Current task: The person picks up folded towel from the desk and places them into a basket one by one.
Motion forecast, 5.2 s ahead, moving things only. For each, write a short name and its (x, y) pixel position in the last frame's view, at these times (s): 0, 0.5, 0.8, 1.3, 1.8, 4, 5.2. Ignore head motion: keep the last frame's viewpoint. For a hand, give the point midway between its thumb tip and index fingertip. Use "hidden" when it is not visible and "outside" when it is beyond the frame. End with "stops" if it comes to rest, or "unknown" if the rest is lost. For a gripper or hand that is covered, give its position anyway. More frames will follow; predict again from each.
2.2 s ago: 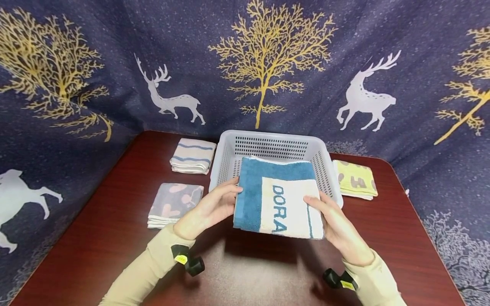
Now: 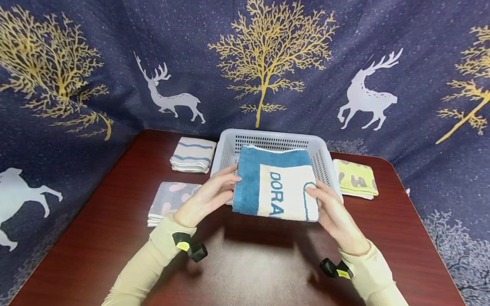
blue and white DORA towel: (276, 183) (275, 181) (274, 178) (272, 177) (273, 176) (271, 173) (270, 172)
left hand: (239, 183) (236, 185) (237, 169) stops
right hand: (304, 183) (303, 180) (303, 178) (301, 175) (302, 174) (301, 174) (302, 170)

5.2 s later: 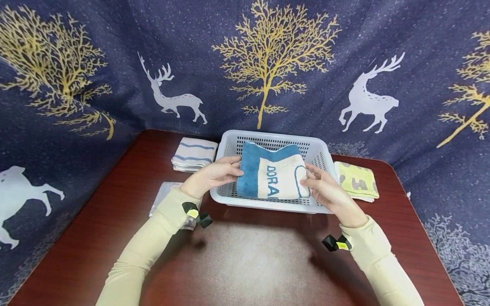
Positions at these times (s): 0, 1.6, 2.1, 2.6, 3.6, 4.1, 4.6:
right hand: (303, 172) (295, 167) (294, 167) (293, 166) (295, 167) (292, 169) (298, 167)

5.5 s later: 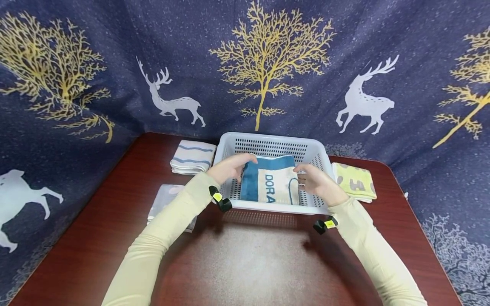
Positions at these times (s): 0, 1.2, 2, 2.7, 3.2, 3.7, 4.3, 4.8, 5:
left hand: (254, 161) (260, 165) (258, 188) (256, 202) (257, 205) (258, 209) stops
right hand: (295, 170) (291, 169) (304, 169) (321, 165) (341, 161) (354, 161) (350, 171) (353, 176) (352, 179)

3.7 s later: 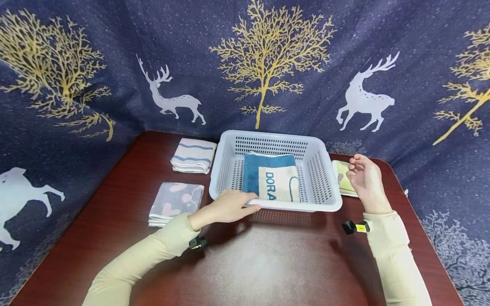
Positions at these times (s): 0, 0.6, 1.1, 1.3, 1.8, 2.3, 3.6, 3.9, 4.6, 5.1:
right hand: (354, 159) (351, 169) (354, 174) (353, 176) (358, 179) (356, 182) unknown

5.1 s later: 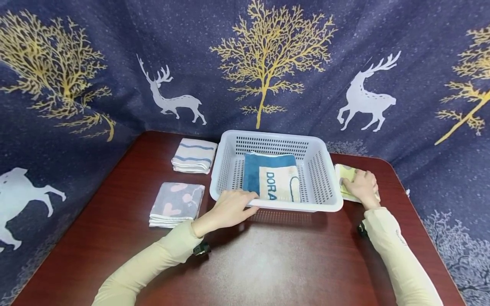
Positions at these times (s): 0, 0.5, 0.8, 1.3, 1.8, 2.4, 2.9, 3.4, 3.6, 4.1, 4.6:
yellow patterned towel: (357, 184) (357, 183) (357, 184) (357, 186) (357, 187) (358, 189) (357, 191) (358, 193) (358, 193) (358, 194) (359, 197)
right hand: (352, 176) (343, 173) (343, 173) (342, 174) (343, 177) (345, 179) (345, 181) (345, 183) stops

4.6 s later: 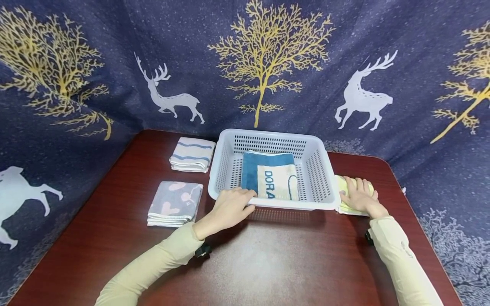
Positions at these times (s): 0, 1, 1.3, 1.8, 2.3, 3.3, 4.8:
yellow patterned towel: (356, 196) (356, 197) (356, 199) (356, 201) (356, 202) (356, 207) (354, 215)
right hand: (343, 185) (343, 188) (343, 189) (343, 191) (343, 193) (340, 199) (337, 204)

